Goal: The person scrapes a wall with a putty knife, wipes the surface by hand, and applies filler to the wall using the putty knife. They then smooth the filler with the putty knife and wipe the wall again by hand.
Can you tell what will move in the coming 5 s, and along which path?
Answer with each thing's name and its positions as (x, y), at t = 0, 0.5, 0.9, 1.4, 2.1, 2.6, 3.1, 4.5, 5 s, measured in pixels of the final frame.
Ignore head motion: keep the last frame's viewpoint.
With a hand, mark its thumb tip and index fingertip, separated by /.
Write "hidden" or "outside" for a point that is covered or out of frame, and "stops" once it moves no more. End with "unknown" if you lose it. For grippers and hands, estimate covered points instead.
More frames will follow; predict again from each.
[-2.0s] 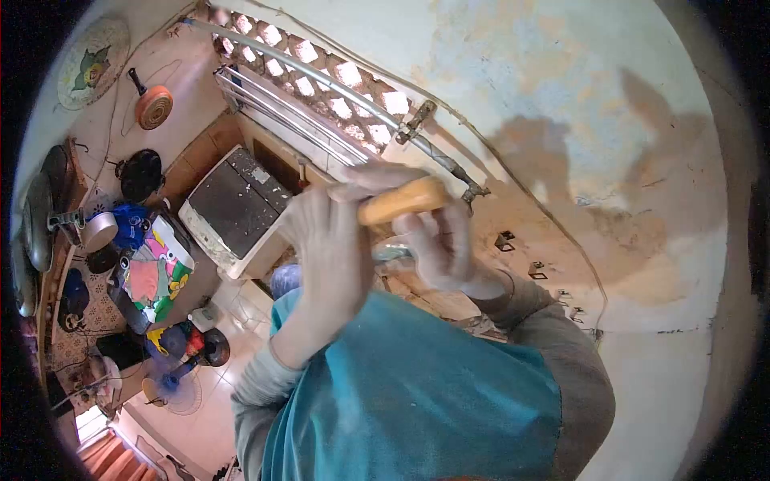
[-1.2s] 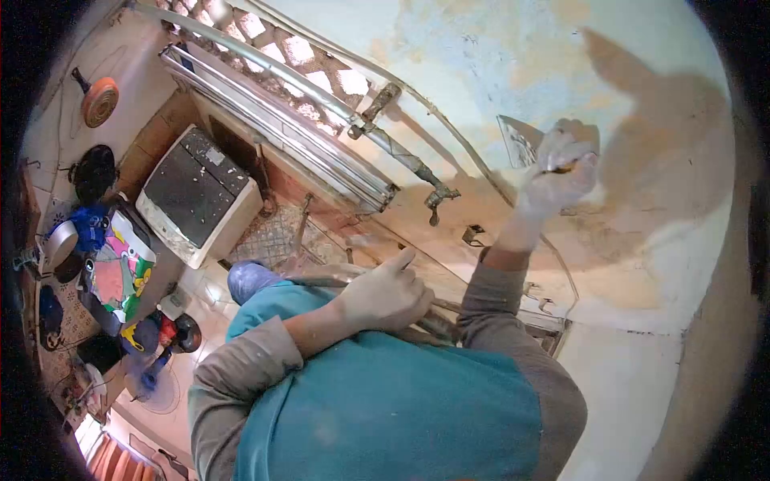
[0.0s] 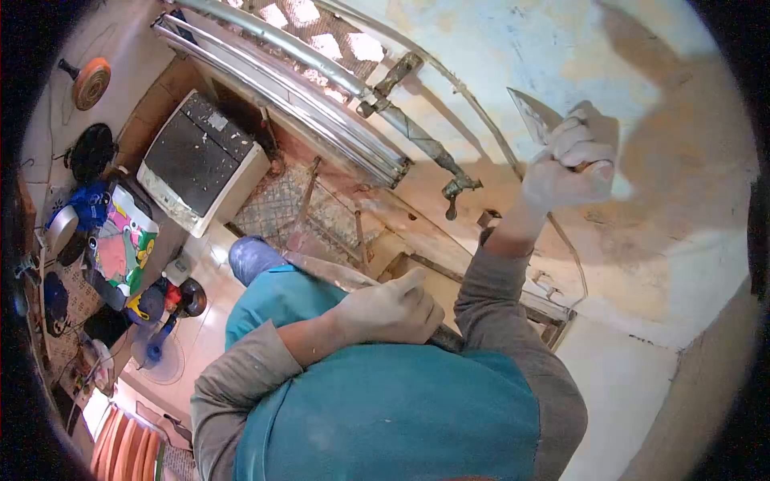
putty knife with wooden handle: (544, 132) (562, 147) (559, 150) (559, 156) (559, 160) (554, 158) (559, 157) (546, 140) (550, 137)
right hand: (610, 168)/(569, 171) (602, 195)/(564, 176) (588, 167)/(554, 171) (602, 188)/(566, 182) (599, 205)/(564, 195) (602, 195)/(562, 186) (603, 193)/(566, 180) (600, 190)/(562, 176) (591, 171)/(558, 167)

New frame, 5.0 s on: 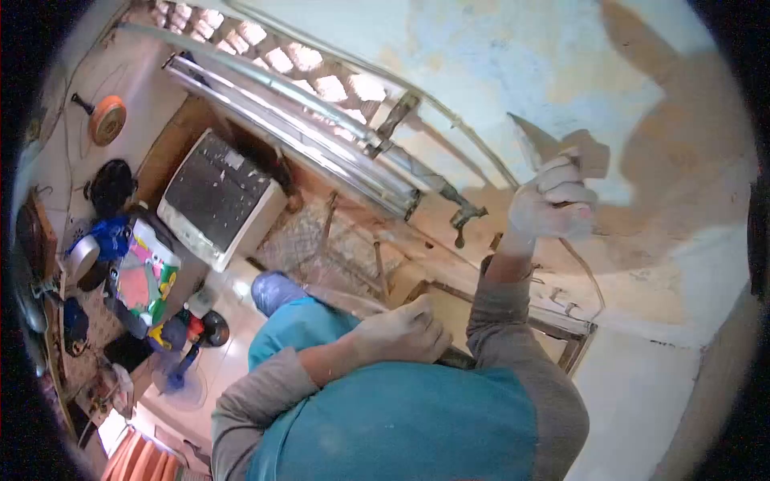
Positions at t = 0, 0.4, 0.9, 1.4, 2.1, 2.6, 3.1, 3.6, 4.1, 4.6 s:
putty knife with wooden handle: (539, 162) (534, 177) (530, 177) (517, 173) (520, 160) (521, 141) (507, 101) (514, 108) (497, 92) (494, 81)
right hand: (580, 189)/(550, 189) (573, 203)/(542, 198) (564, 186)/(539, 192) (566, 191)/(540, 186) (586, 187)/(549, 187) (580, 201)/(540, 189) (534, 148)/(508, 145) (579, 120)/(536, 121) (547, 92)/(538, 98) (519, 90)/(523, 61)

